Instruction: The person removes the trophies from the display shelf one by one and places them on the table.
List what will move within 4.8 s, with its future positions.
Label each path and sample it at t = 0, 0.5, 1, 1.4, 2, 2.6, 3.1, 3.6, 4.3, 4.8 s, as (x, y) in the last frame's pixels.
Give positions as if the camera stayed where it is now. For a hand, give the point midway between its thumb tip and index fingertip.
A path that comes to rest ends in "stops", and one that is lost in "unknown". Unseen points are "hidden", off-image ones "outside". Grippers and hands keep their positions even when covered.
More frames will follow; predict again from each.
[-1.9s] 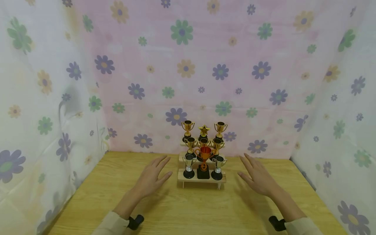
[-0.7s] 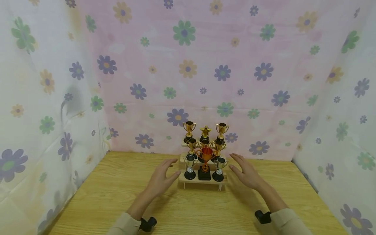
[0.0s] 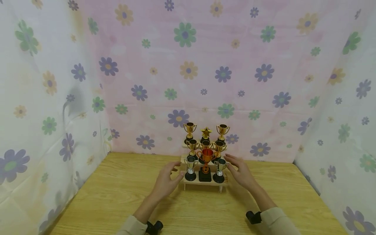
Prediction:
small silver trophy: (190, 168) (190, 168) (190, 168) (190, 169) (191, 169) (189, 168) (179, 167) (170, 168) (166, 172) (164, 173)
left hand: (179, 167) (181, 168) (186, 170) (189, 172) (189, 172) (188, 172) (179, 171) (169, 172) (165, 175) (162, 176)

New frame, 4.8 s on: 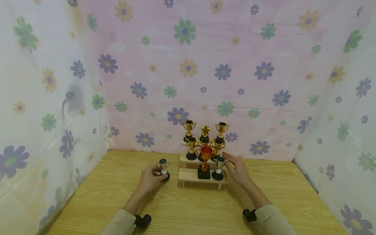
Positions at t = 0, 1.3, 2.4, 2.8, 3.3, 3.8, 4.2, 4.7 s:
left hand: (162, 173) (158, 174) (169, 174) (175, 173) (187, 174) (195, 174) (199, 172) (202, 169)

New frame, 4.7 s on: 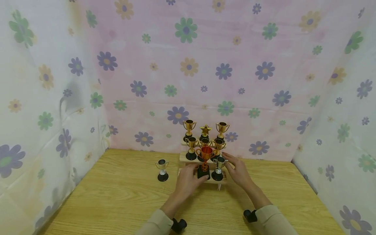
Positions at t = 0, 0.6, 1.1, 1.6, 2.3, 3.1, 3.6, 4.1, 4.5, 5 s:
orange-red trophy with square base: (205, 163) (205, 162) (205, 162) (204, 161) (200, 162) (192, 162) (188, 163) (184, 165) (178, 166) (171, 167)
left hand: (202, 169) (203, 169) (203, 169) (202, 170) (199, 170) (191, 169) (186, 171) (181, 172) (176, 174) (168, 175)

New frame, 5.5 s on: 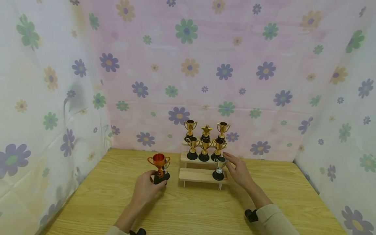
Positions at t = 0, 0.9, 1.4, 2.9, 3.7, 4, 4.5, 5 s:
orange-red trophy with square base: (160, 168) (150, 169) stops
left hand: (158, 177) (147, 176) (146, 176) (159, 175) (176, 178) (179, 178) (186, 176) (196, 178)

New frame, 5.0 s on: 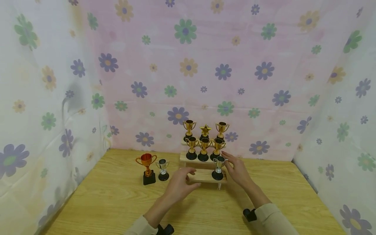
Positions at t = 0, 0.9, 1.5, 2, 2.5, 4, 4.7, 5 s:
small silver trophy: (219, 168) (219, 168) (219, 168) (219, 169) (218, 168) (212, 168) (208, 169) (206, 171)
left hand: (195, 178) (206, 176) (212, 173) (216, 171) (217, 171) (211, 172) (206, 174) (204, 175)

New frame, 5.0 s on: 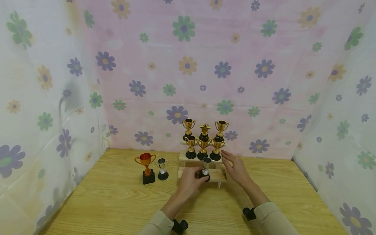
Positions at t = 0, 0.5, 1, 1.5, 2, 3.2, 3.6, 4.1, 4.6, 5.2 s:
small silver trophy: (206, 170) (201, 169) (195, 169) (189, 169) (180, 169) (153, 179) (145, 180) (138, 182) stops
left hand: (203, 174) (199, 175) (193, 174) (187, 174) (178, 174) (152, 182) (144, 184) (137, 186) (136, 187) (128, 177)

